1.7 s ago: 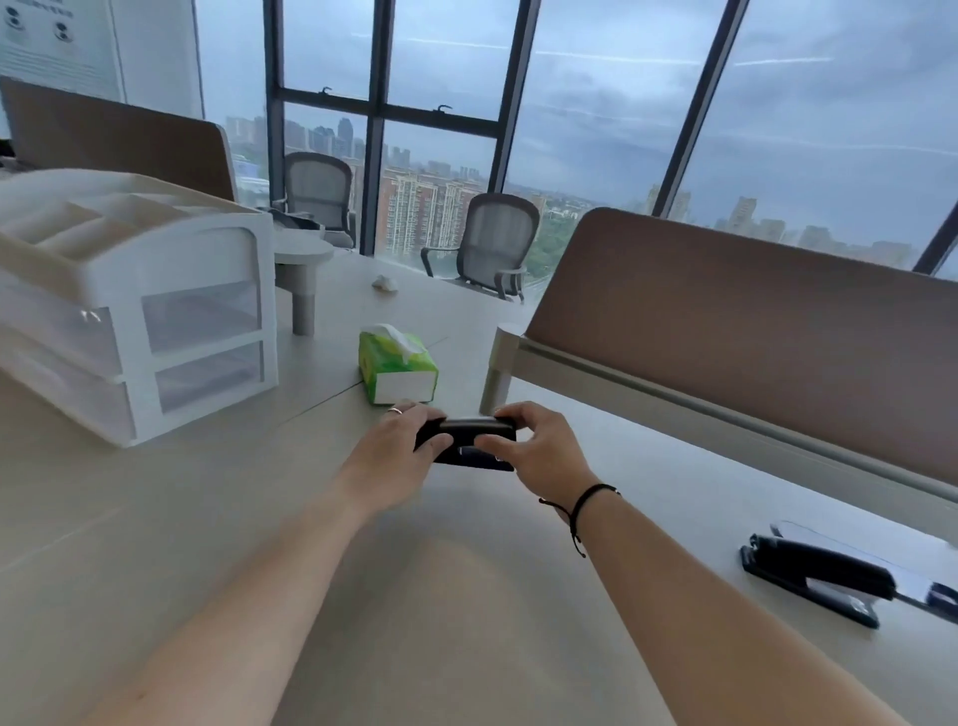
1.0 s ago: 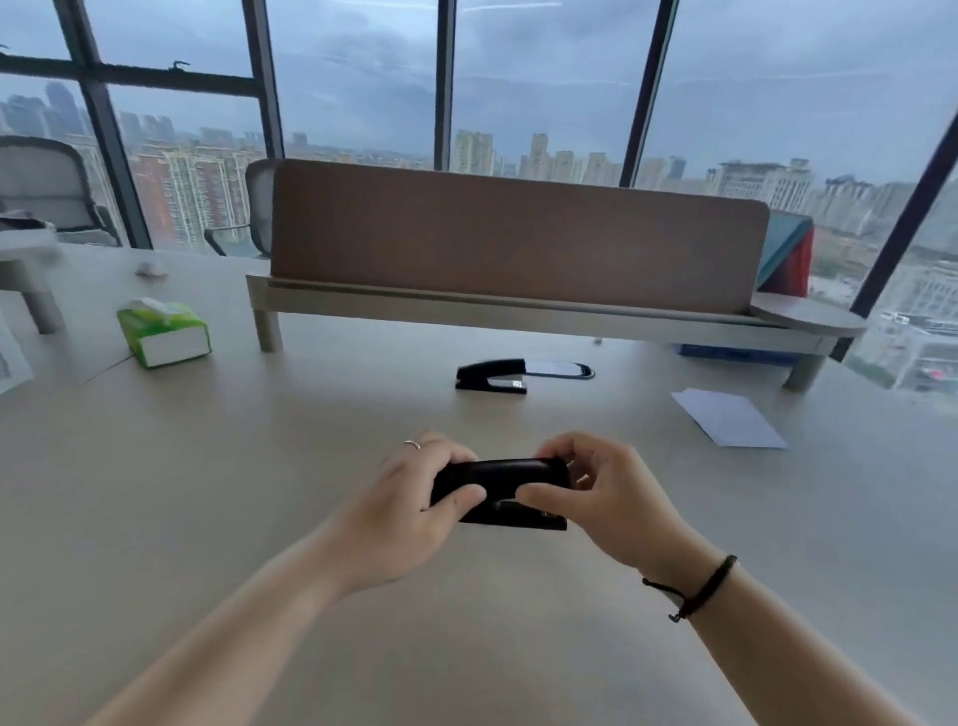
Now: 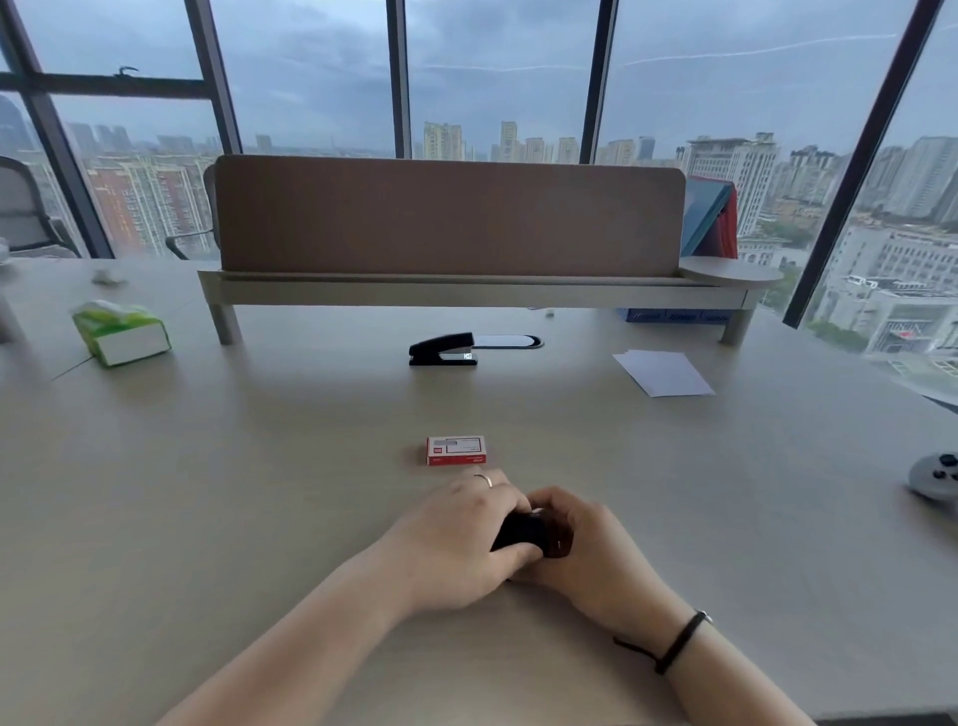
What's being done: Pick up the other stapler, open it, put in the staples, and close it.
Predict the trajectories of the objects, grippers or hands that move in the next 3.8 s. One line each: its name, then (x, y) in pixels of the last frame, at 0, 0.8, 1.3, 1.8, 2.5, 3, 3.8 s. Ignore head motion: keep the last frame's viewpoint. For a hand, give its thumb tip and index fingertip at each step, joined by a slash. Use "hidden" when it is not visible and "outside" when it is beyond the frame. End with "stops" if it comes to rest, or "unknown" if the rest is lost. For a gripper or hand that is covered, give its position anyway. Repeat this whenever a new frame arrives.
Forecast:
black stapler: (524, 534) (420, 549) (421, 555) stops
left hand: (542, 541)/(537, 508) (322, 545)/(327, 511) (319, 579)/(324, 549) (411, 469)/(402, 440) (451, 461)/(447, 441) (440, 468)/(439, 444) (444, 442)/(424, 445)
right hand: (502, 573)/(511, 516) (505, 573)/(512, 529) (505, 573)/(512, 529) (506, 496)/(511, 455) (475, 472)/(479, 418) (491, 470)/(488, 434) (494, 470)/(492, 440)

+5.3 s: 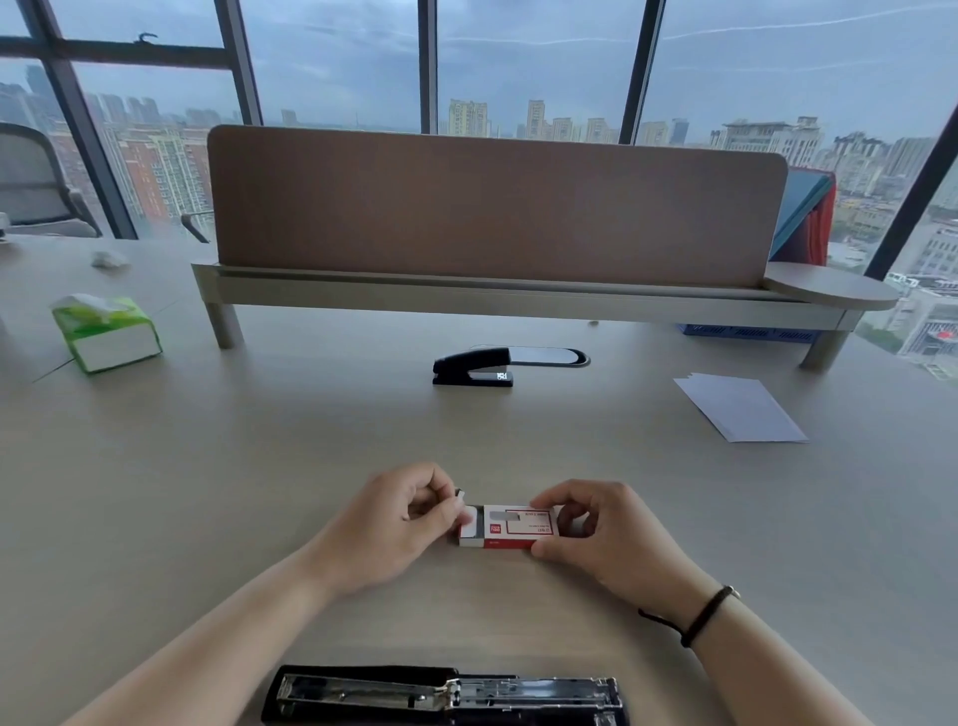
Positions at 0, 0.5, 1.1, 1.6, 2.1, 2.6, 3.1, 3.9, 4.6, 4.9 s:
black stapler: (446, 696) (446, 696) (446, 696) (446, 696) (446, 696) (446, 696) (493, 704) (463, 679) (509, 707) (533, 686)
strip of staples: (458, 495) (467, 488) (522, 631) (549, 700) (550, 695) (548, 698) (559, 699) stops
left hand: (456, 503)/(448, 515) (470, 492)/(460, 511) (519, 621)/(491, 564) (538, 678)/(532, 634) (551, 716)/(541, 679) (549, 712)/(544, 691) outside/(481, 672) (368, 716)/(378, 614) (498, 710)/(507, 617) (545, 698)/(561, 649)
right hand: (529, 550)/(529, 514) (518, 538)/(522, 492) (531, 653)/(523, 616) (567, 720)/(576, 702) (558, 713)/(565, 699) (562, 723)/(568, 695) outside/(570, 688) outside/(603, 715) outside/(587, 706) outside/(586, 701)

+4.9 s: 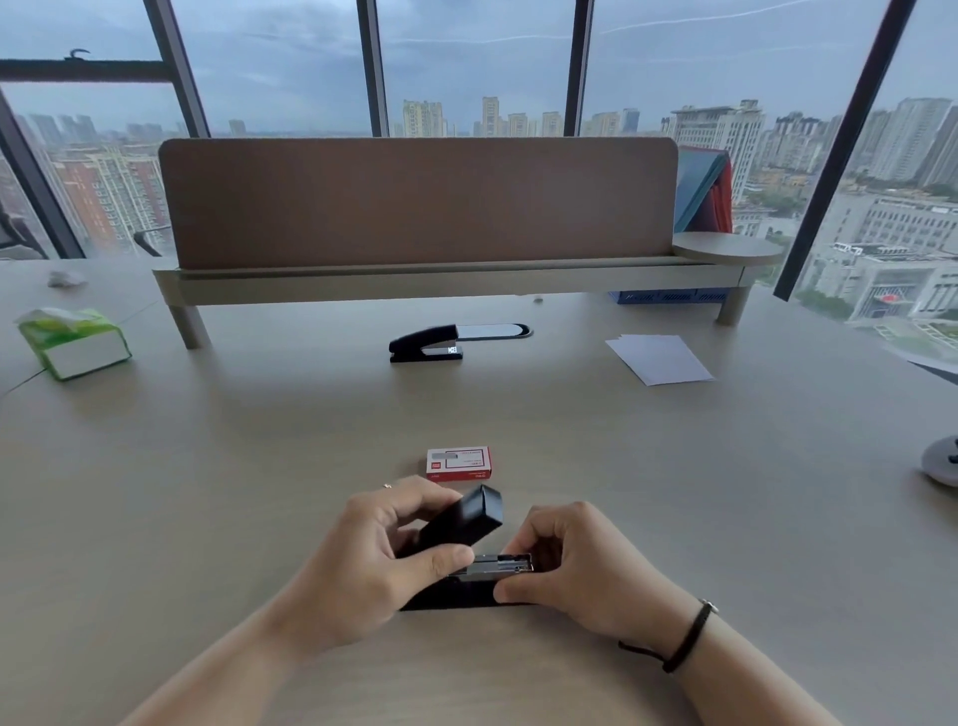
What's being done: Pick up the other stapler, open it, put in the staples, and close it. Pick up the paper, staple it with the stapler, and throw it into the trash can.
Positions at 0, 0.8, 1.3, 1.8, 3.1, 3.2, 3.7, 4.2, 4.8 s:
black stapler: (464, 557) (485, 559) (482, 570) (478, 561) (478, 561) (478, 561) (478, 561) (478, 561) (480, 600)
white paper sheet: (660, 359) (660, 359) (660, 359) (660, 359) (651, 350) (649, 349) (666, 345) (623, 507) (592, 603)
left hand: (468, 554)/(478, 519) (496, 577)/(515, 542) (500, 586)/(516, 546) (509, 563)/(510, 514) (658, 368)/(643, 355) (629, 375)/(616, 369) (620, 341)/(619, 335) (555, 477)/(534, 485) (558, 482)/(492, 529)
right hand: (495, 592)/(510, 569) (495, 595)/(529, 573) (518, 549)/(513, 543) (525, 531)/(520, 526) (671, 365)/(660, 372) (672, 363)/(663, 365) (680, 320)/(635, 363) (627, 479)/(623, 483) (604, 554)/(595, 560)

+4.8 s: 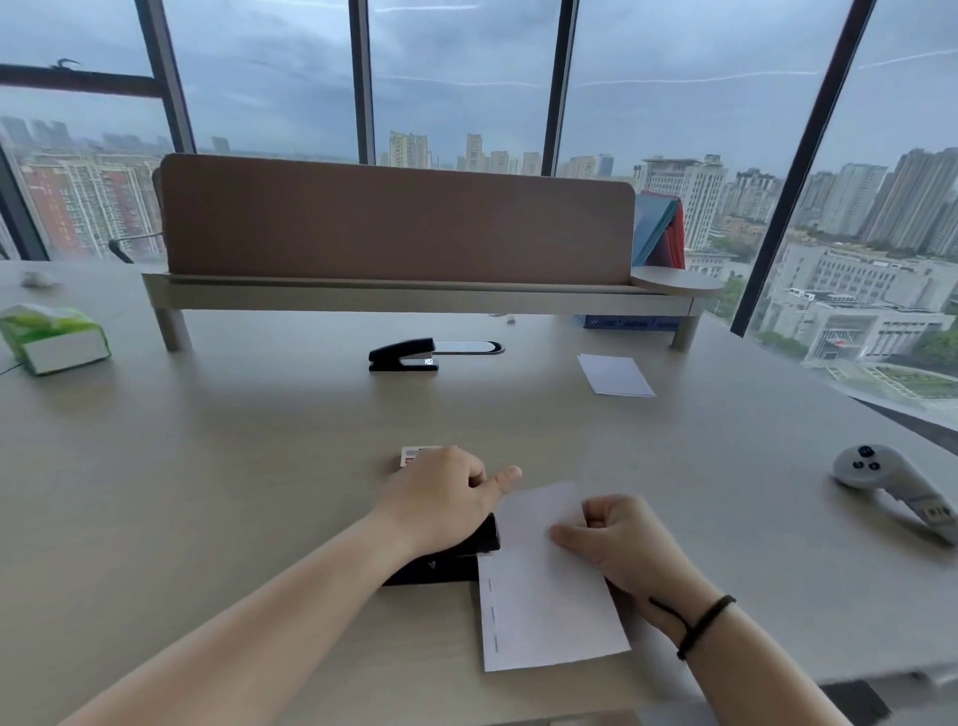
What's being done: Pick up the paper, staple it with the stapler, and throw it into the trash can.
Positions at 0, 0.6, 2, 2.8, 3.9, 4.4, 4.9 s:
black stapler: (446, 558) (453, 564) (463, 569) (453, 562) (430, 538) stops
white paper sheet: (546, 581) (548, 574) (549, 569) (551, 574) (542, 434) (492, 399) (502, 402)
left hand: (518, 468)/(459, 509) (506, 481)/(455, 510) (492, 497)/(474, 529) (495, 491)/(470, 523) (493, 442)/(480, 466) (456, 425)/(465, 448) (463, 427)/(472, 449)
right hand: (557, 536)/(549, 541) (557, 532)/(550, 534) (532, 495)/(544, 476) (537, 524)/(549, 483) (555, 449)/(544, 422) (537, 445)/(538, 465) (547, 444)/(549, 469)

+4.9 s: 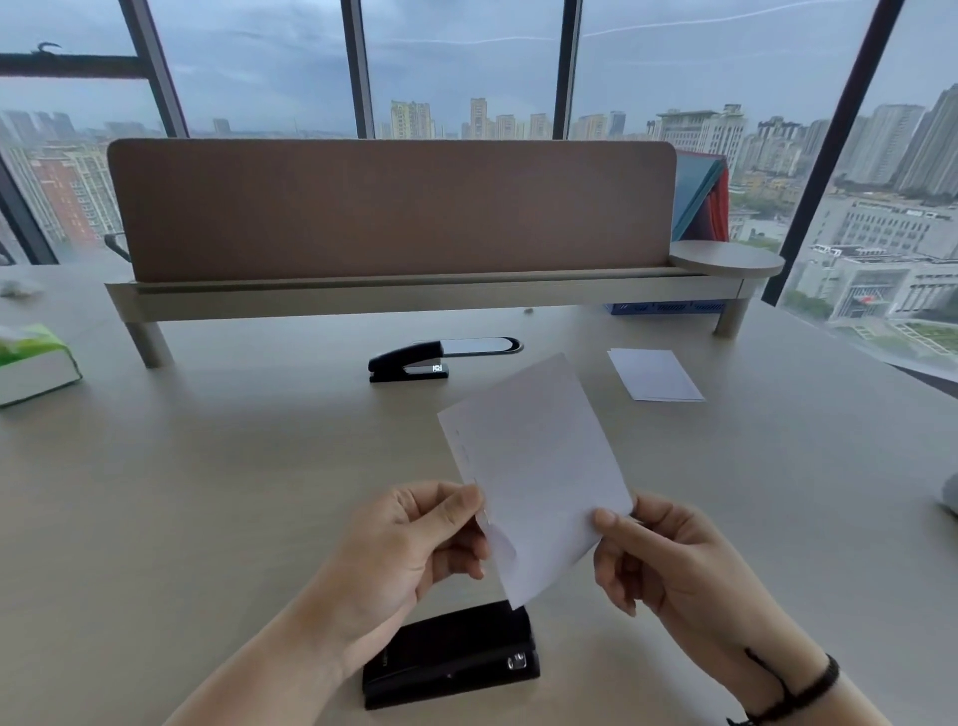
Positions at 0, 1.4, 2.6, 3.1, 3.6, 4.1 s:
black stapler: (452, 656) (452, 656) (452, 656) (452, 656) (450, 679) (394, 537)
red and white staple box: (441, 508) (441, 508) (441, 508) (441, 508) (441, 508) (443, 489)
white paper sheet: (534, 476) outside outside hidden hidden hidden
left hand: (480, 495)/(494, 527) outside outside (662, 653)/(662, 667) (450, 660)/(465, 613) (390, 530)/(404, 502)
right hand: (599, 532)/(599, 550) outside outside (716, 669)/(726, 622) (481, 666)/(474, 631) (450, 509)/(440, 476)

